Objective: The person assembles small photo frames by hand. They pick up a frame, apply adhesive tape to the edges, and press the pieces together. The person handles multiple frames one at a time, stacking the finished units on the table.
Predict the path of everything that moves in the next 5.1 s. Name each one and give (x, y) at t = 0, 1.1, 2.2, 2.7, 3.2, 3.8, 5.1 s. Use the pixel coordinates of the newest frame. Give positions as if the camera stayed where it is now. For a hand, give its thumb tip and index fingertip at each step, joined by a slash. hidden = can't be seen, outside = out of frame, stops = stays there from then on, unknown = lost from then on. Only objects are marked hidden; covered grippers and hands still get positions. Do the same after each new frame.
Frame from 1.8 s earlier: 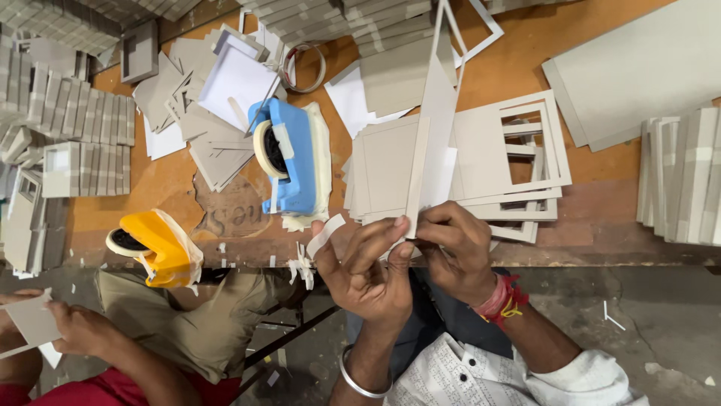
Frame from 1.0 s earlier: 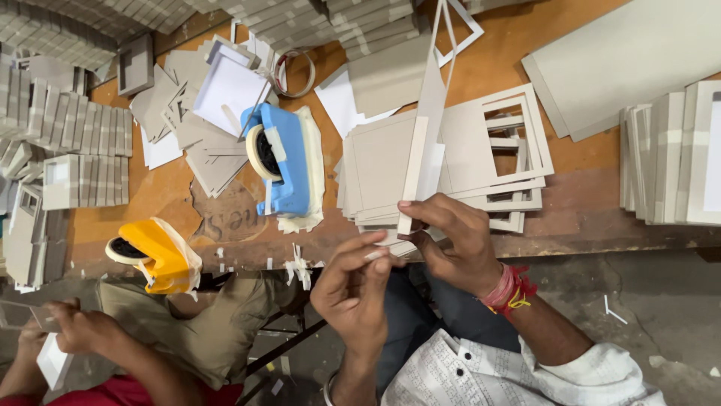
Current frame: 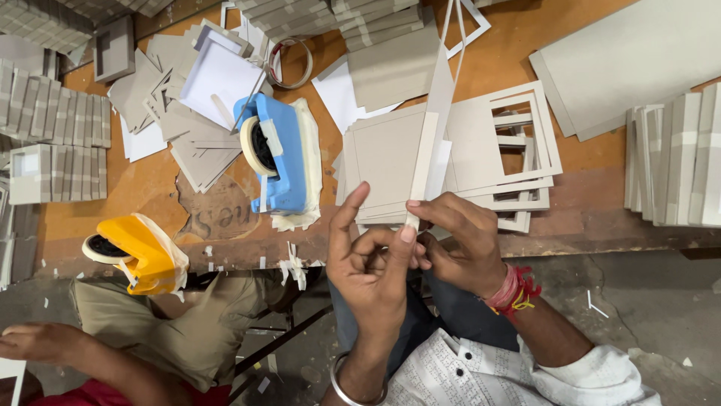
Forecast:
grey cardboard photo frame with window: (435, 130) (398, 126) (381, 122) (389, 129) (389, 131) (381, 141) (467, 213)
left hand: (409, 231)/(367, 189) (365, 186)/(350, 149) (375, 194)/(379, 185) (378, 184)/(380, 176) (376, 188)/(378, 181) (357, 180)/(361, 174) (451, 299)/(439, 244)
right hand: (424, 232)/(414, 199) (408, 231)/(404, 226) (476, 165)/(479, 160) (482, 167)/(482, 166) (475, 173)/(479, 171) (477, 187)/(479, 165) (442, 264)/(459, 228)

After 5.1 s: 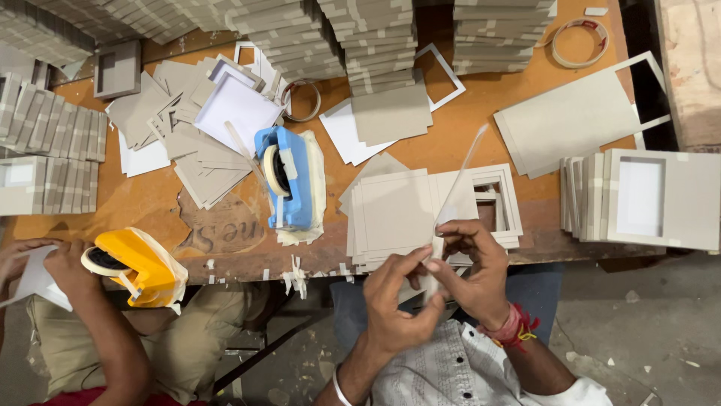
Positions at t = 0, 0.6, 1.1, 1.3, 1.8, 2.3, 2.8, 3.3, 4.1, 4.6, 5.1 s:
grey cardboard photo frame with window: (448, 220) (440, 235) (411, 222) (429, 219) (434, 211) (406, 222) (424, 217) (427, 225) (413, 227) stops
left hand: (438, 290)/(428, 243) (416, 269)/(421, 249) (409, 272)/(353, 227) (435, 280)/(374, 221) (447, 267)/(408, 218) (361, 235)/(358, 215) (408, 239)/(414, 209) (398, 254)/(424, 236) (411, 267)/(402, 247) (404, 261)/(397, 248) (401, 266)/(395, 253)
right hand: (429, 262)/(442, 233) (423, 288)/(424, 269) (445, 268)/(427, 262) (441, 272)/(428, 255) (422, 267)/(406, 232) (443, 256)/(443, 233) (447, 258)/(455, 243) (455, 254)/(467, 214) (441, 257)/(459, 245) (439, 252)/(449, 230) (447, 261)/(447, 247)

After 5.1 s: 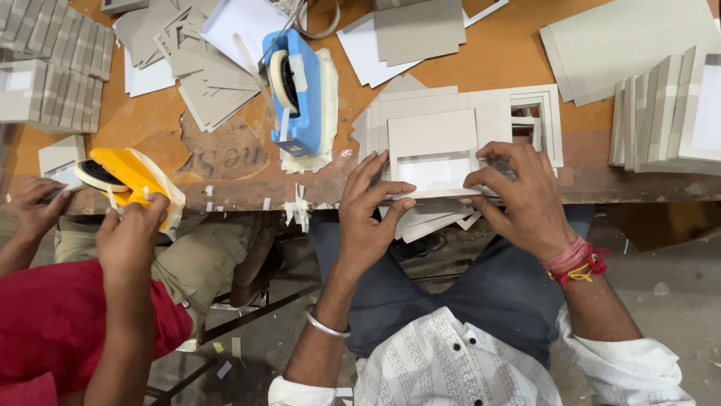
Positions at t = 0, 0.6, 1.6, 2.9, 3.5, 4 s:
grey cardboard photo frame with window: (434, 153) (441, 150) (444, 148) (448, 152) (450, 150) (439, 162)
short strip of white tape: hidden hidden hidden (254, 176) (386, 177) (376, 191)
left hand: (415, 203)/(409, 188) (403, 184)/(398, 176) (288, 152)/(265, 141) (298, 175)/(257, 166) (422, 188)/(387, 173) (416, 208)/(376, 187)
right hand: (468, 202)/(471, 184) (462, 196)/(467, 182) (447, 195)/(443, 187) (451, 195)/(449, 188) (451, 197)/(452, 191) (460, 206)/(449, 197)

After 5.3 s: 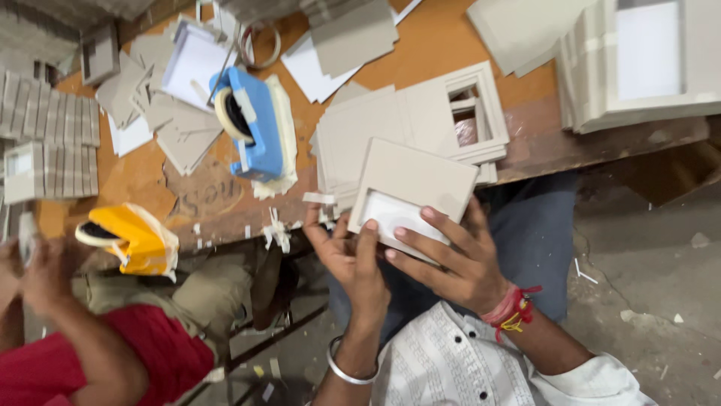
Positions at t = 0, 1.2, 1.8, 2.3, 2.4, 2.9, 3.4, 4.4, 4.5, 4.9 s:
grey cardboard photo frame with window: (412, 201) (408, 154) (397, 153) (401, 153) (399, 154) (401, 156) (400, 153) (409, 172) (416, 183) (420, 204)
short strip of white tape: (319, 198) (360, 152) (346, 169) (336, 163) (338, 163) (334, 173) hidden hidden hidden hidden
left hand: (372, 217)/(316, 193) (388, 201)/(357, 145) (373, 197)/(338, 162) (375, 197)/(336, 159) (375, 202)/(337, 165) (375, 197)/(337, 167) (413, 215)/(370, 178) (412, 220)/(357, 189) (413, 229)/(346, 195) (386, 238)/(341, 213)
right hand: (409, 251)/(392, 249) (413, 199)/(413, 155) (410, 199)/(402, 145) (417, 197)/(415, 147) (417, 199)/(416, 150) (421, 200)/(415, 151) (422, 201)/(417, 154) (437, 222)/(431, 173) (444, 247)/(437, 193) (435, 262)/(442, 213)

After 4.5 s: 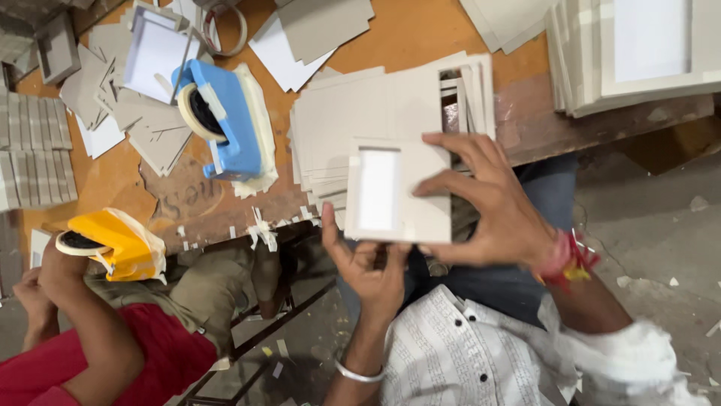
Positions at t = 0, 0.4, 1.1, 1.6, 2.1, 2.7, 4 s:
grey cardboard photo frame with window: (399, 189) (404, 212) (364, 171) (362, 153) (357, 147) (358, 149) (354, 156)
left hand: (399, 234)/(327, 205) (372, 249)/(324, 225) (343, 198)/(298, 173) (345, 200)/(335, 188) (348, 197)/(335, 186) (346, 196)/(336, 188) (230, 201)/(231, 208)
right hand: (432, 255)/(420, 201) (424, 269)/(428, 221) (394, 297)/(397, 264) (383, 202)/(365, 165) (382, 194)/(392, 176) (378, 193)/(346, 145) (376, 194)/(345, 158)

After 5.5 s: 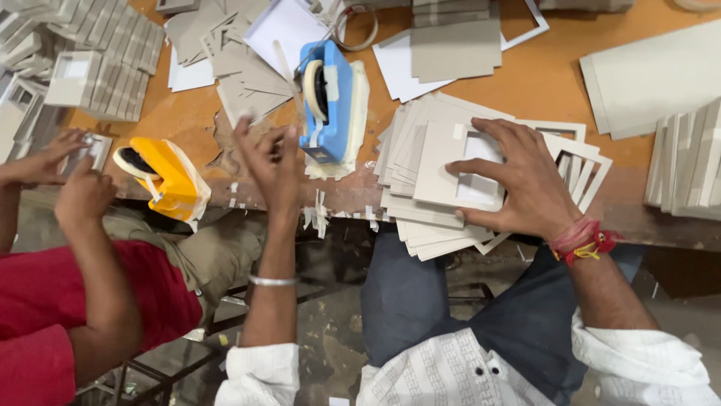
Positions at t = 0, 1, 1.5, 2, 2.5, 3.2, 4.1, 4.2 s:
grey cardboard photo frame with window: (462, 165) (459, 171) (464, 177) (468, 181) (463, 213) (453, 203) outside outside
short strip of white tape: (248, 116) (252, 158) (392, 192) (386, 198) (369, 209) (359, 204) (364, 208) (365, 209)
left hand: (295, 132)/(251, 116) (295, 177)/(256, 158) (434, 216)/(401, 193) (432, 226)/(389, 196) (426, 229)/(376, 206) (398, 221)/(362, 203) (389, 222)/(369, 209) (390, 222)/(371, 209)
right hand: (462, 215)/(452, 171) (461, 216)/(450, 172) (467, 225)/(451, 178) (471, 229)/(455, 183) (444, 260)/(450, 219) (455, 270)/(481, 227) outside outside

